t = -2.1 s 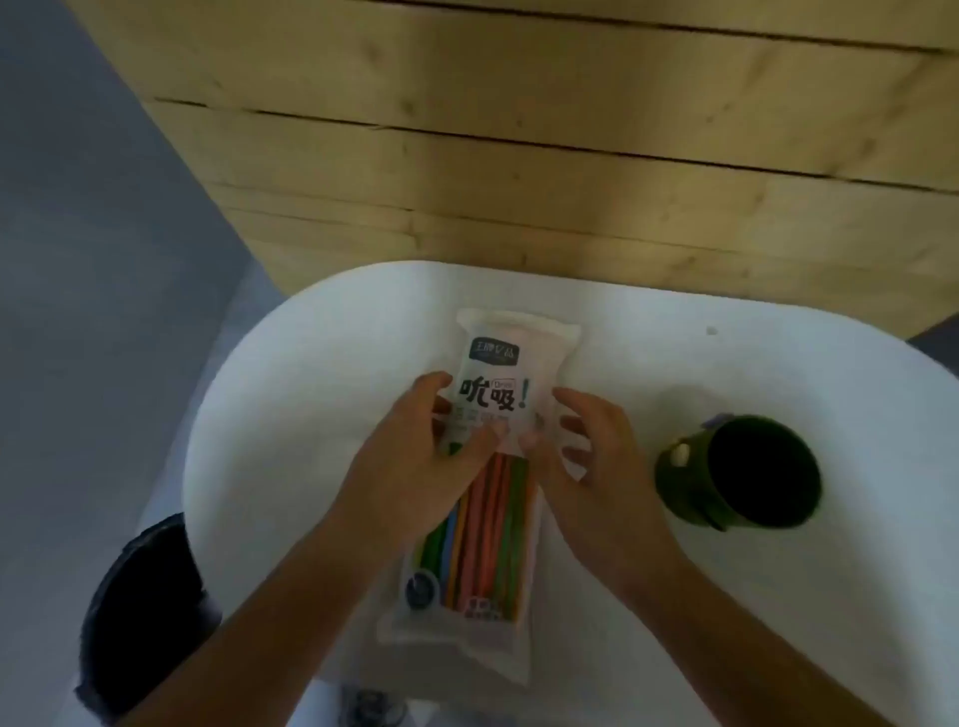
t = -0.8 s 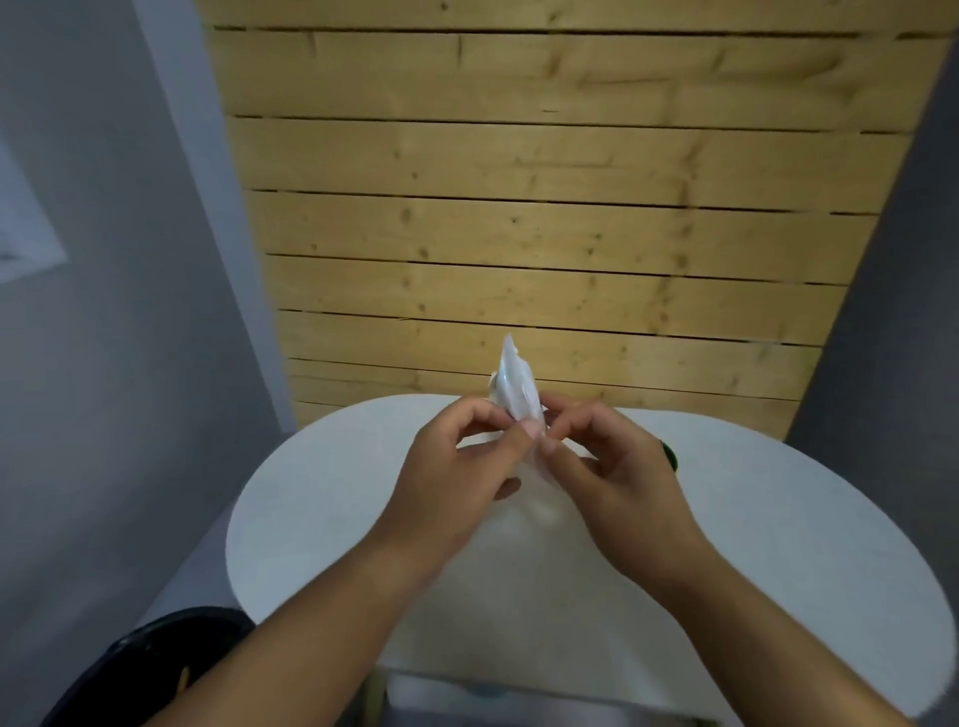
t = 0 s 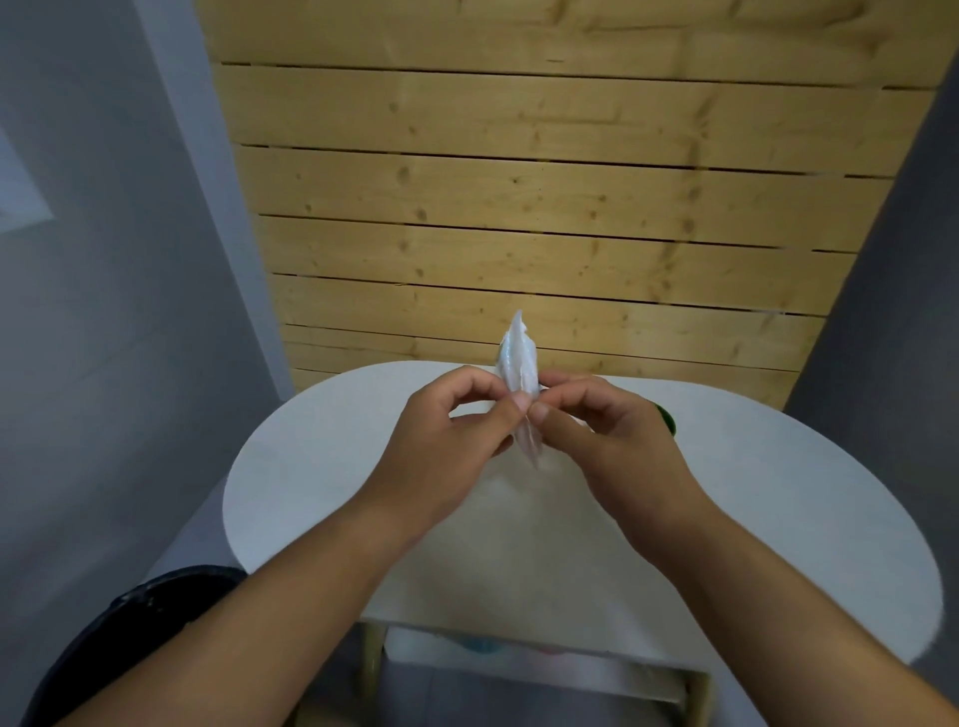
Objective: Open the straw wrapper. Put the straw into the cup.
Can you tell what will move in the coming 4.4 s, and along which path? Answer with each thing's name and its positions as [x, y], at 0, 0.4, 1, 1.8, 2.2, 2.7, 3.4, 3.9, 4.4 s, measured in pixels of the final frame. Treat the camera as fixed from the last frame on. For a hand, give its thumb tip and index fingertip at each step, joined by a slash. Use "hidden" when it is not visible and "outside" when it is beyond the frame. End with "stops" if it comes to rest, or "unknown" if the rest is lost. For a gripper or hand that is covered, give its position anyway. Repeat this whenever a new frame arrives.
plastic straw packet: [518, 375] [520, 380] [528, 387] [513, 384] [448, 370] [432, 352] [386, 380] [395, 392] [369, 398]
left hand: [519, 396]/[518, 408] [519, 400]/[527, 409] [492, 390]/[495, 413] [483, 384]/[531, 449] [469, 339]/[485, 338] [532, 367]/[520, 343] [464, 363]/[478, 353] [469, 370]/[478, 358] [446, 369]/[445, 365]
right hand: [530, 407]/[525, 408] [534, 410]/[532, 421] [566, 391]/[559, 406] [610, 367]/[585, 354] [604, 398]/[563, 398] [592, 393]/[554, 395] [608, 378]/[602, 381] [593, 366]/[587, 377] [633, 364]/[627, 370]

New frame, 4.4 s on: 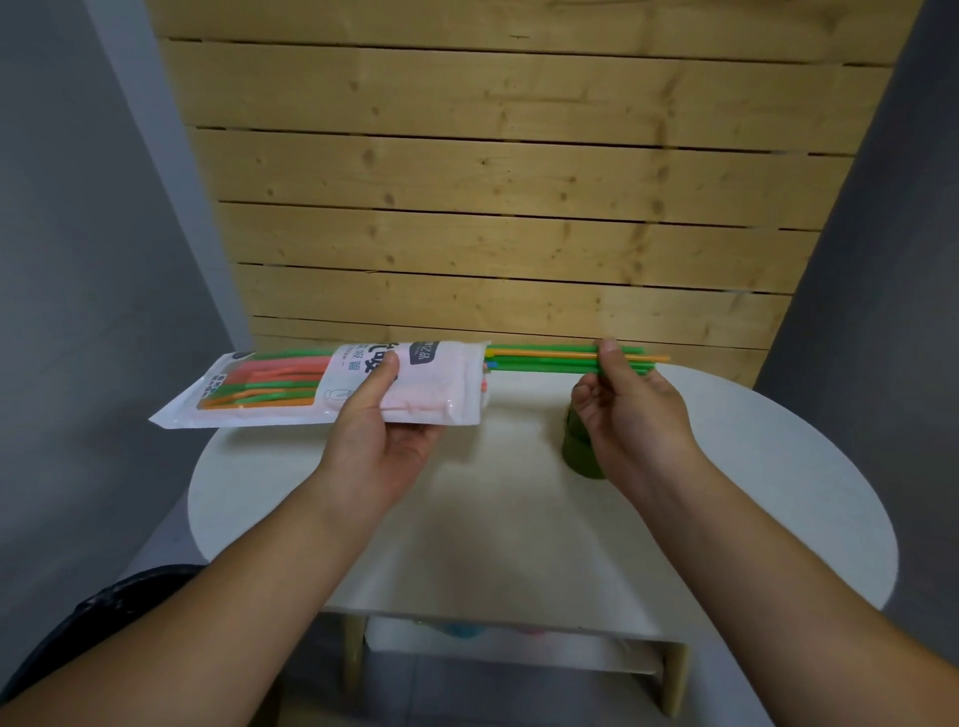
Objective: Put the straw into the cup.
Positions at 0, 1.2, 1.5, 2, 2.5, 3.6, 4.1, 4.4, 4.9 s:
plastic straw packet: [333, 385] [384, 403] [401, 401] [407, 400] [398, 398] [373, 381] [387, 387] [370, 389] [356, 396]
bunch of green, orange and blue straws: [554, 358] [803, 396] [784, 398] [712, 375] [695, 368] [747, 373] stops
bunch of yellow, green and blue straws: hidden hidden hidden hidden hidden [592, 387] [606, 398] [608, 370] [761, 369]
left hand: [412, 353]/[412, 349] [475, 386]/[466, 378] [490, 390]/[479, 379] [489, 389]/[483, 378] [479, 379]/[476, 371] [463, 363]/[463, 352] [469, 366]/[473, 358] [447, 364]/[448, 358] [444, 373]/[439, 366]
right hand: [600, 343]/[593, 348] [882, 359]/[887, 375] [832, 349]/[832, 369] [693, 340]/[693, 348] [654, 349]/[666, 365] [605, 376]/[605, 380] [564, 370]/[553, 367] [619, 346]/[599, 360] [803, 325]/[764, 350]

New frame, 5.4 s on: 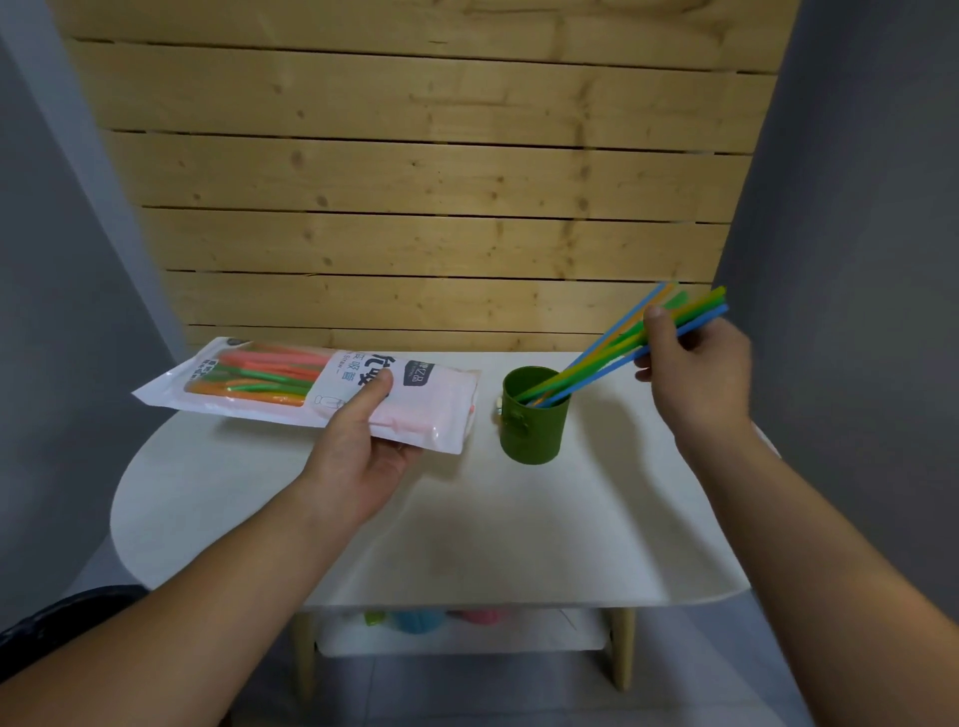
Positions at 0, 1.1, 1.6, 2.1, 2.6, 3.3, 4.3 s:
plastic straw packet: [318, 390] [322, 338] [301, 371] [305, 369] [292, 377] [292, 383] [282, 389]
bunch of yellow, green and blue straws: [623, 348] [596, 343] stops
bunch of pink, red and green straws: hidden hidden [479, 392] [485, 390] [489, 368] [513, 355] [547, 338]
left hand: [400, 372]/[396, 363] [429, 375]/[424, 353] [394, 364]/[395, 352] [400, 363]/[400, 348] [384, 357]/[381, 347] [377, 358]/[378, 350] [359, 359]/[368, 356]
right hand: [656, 304]/[648, 335] [513, 382]/[482, 385] [488, 382]/[482, 388] [489, 385]/[493, 380] [518, 355]/[516, 374] [537, 343]/[526, 353] [542, 318]/[519, 334]

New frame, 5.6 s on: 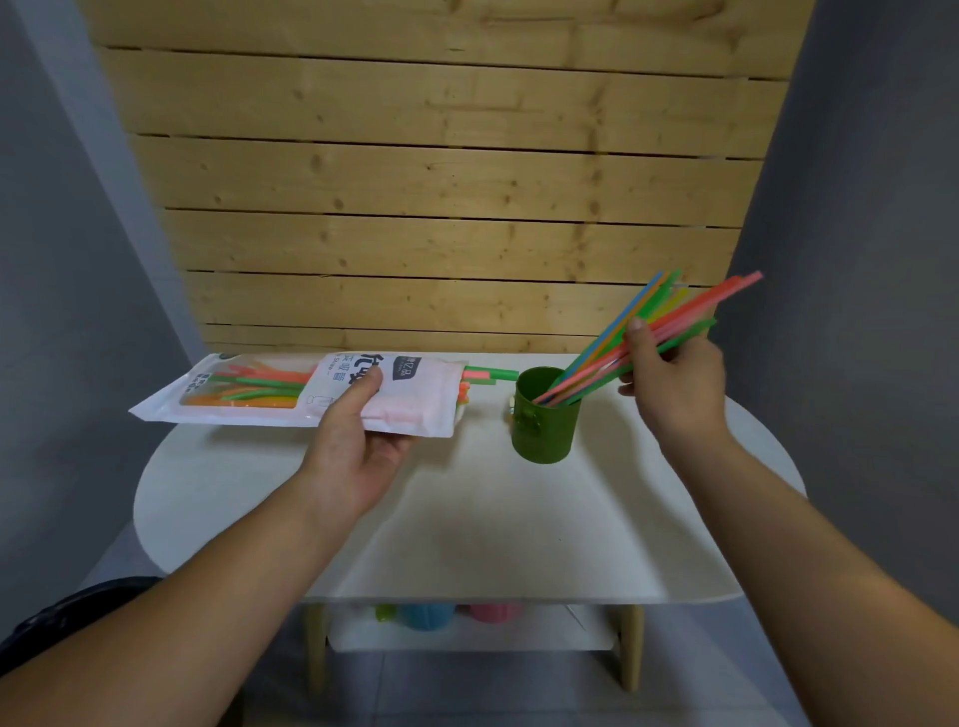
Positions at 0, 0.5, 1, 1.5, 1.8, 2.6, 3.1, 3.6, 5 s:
plastic straw packet: [307, 391] [316, 385] [324, 380] [314, 381] [311, 381] [310, 385] [290, 390] [319, 391] [328, 382]
bunch of pink, red and green straws: [647, 339] [605, 337] [633, 342] [633, 342] [633, 342] [633, 342] [633, 342] [633, 342] hidden
bunch of green and pink straws: [490, 375] [496, 377] [508, 381] [505, 371] [508, 368] [519, 352] [600, 353] [655, 353] [617, 362]
right hand: [634, 319]/[622, 345] [586, 350]/[602, 350] [540, 361]/[530, 389] [538, 377]/[537, 371] [547, 351]/[542, 362] [535, 342]/[528, 349] [650, 328]/[630, 334] [670, 318]/[661, 340] [559, 390]/[594, 424]

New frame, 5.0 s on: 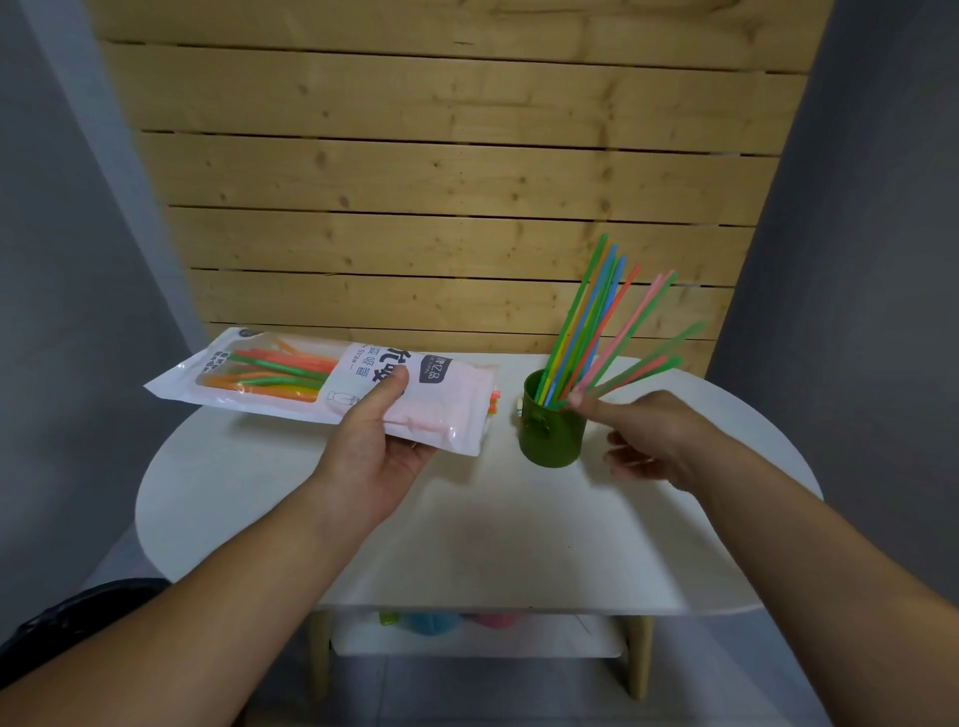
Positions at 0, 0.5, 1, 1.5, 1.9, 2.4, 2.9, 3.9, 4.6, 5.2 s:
plastic straw packet: [333, 384] [340, 347] [332, 351] [331, 381] [316, 390] [320, 387] [314, 389] [323, 391] [325, 390] [334, 388]
bunch of orange and pink straws: hidden hidden [538, 416] [514, 401] [515, 377] [522, 378] [545, 357] [668, 364] [623, 340] [646, 368]
bunch of red, green and yellow straws: hidden hidden hidden hidden [489, 392] [490, 391] [482, 383] [497, 403] [498, 409] [506, 410]
left hand: [417, 370]/[409, 359] [450, 375]/[444, 353] [442, 373]/[425, 349] [425, 369]/[419, 354] [407, 366]/[403, 355] [406, 363]/[403, 354] [398, 362]/[393, 354] [416, 375]/[407, 366] [415, 377]/[412, 365] [422, 375]/[415, 363]
right hand: [570, 393]/[604, 427] [548, 384]/[508, 393] [546, 389]/[522, 402] [518, 381]/[514, 388] [555, 368]/[549, 371] [510, 362]/[501, 385] [571, 342]/[551, 348] [693, 326]/[678, 350] [650, 306]/[641, 322] [619, 356]/[620, 359]

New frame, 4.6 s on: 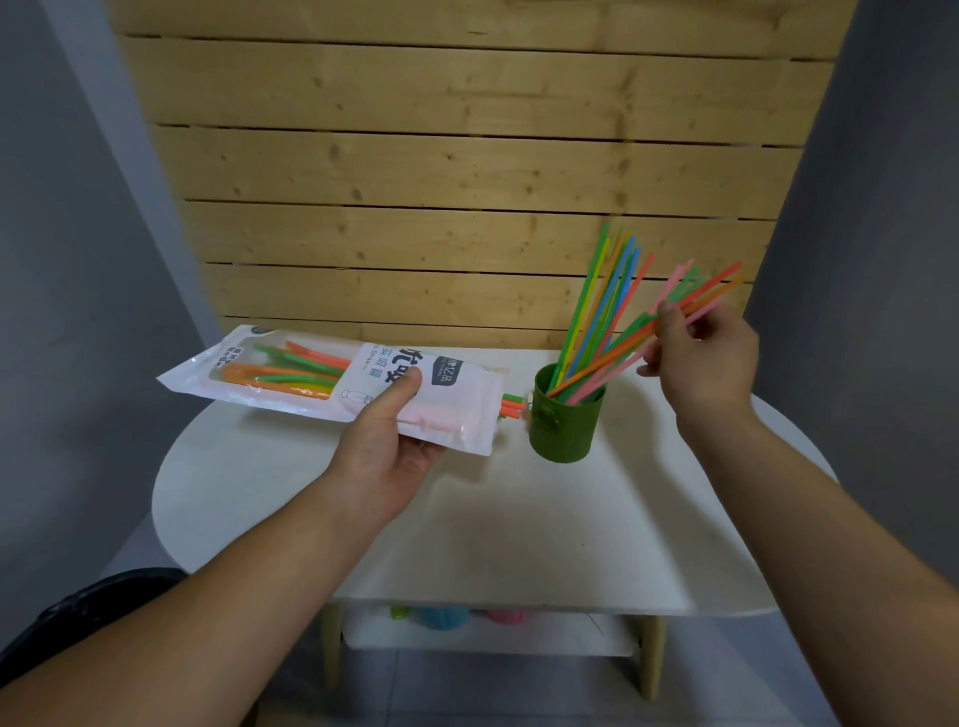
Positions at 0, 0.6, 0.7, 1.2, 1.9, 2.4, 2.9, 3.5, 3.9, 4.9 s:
plastic straw packet: [339, 384] [348, 382] [350, 382] [346, 382] [344, 376] [336, 377] [333, 381] [330, 382] [311, 384] [322, 384]
bunch of orange and pink straws: [644, 334] [668, 364] [671, 361] [661, 355] [682, 341] stops
bunch of red, green and yellow straws: [512, 405] [521, 406] [523, 406] [518, 405] [519, 399] [537, 381] [529, 369] [534, 354] [563, 350] [692, 357]
left hand: [429, 371]/[426, 360] [436, 369]/[429, 357] [438, 370]/[430, 356] [434, 369]/[429, 357] [433, 364]/[428, 350] [425, 358]/[413, 348] [418, 356]/[413, 348] [411, 354]/[407, 349] [392, 353]/[389, 348] [408, 357]/[401, 350]
right hand: [670, 300]/[660, 317] [636, 352]/[637, 355] [644, 345]/[639, 353] [610, 359]/[639, 367] [526, 400]/[524, 397] [569, 362]/[561, 370] [533, 340]/[514, 345] [563, 321]/[536, 342] [624, 313]/[604, 324] [770, 300]/[737, 335]

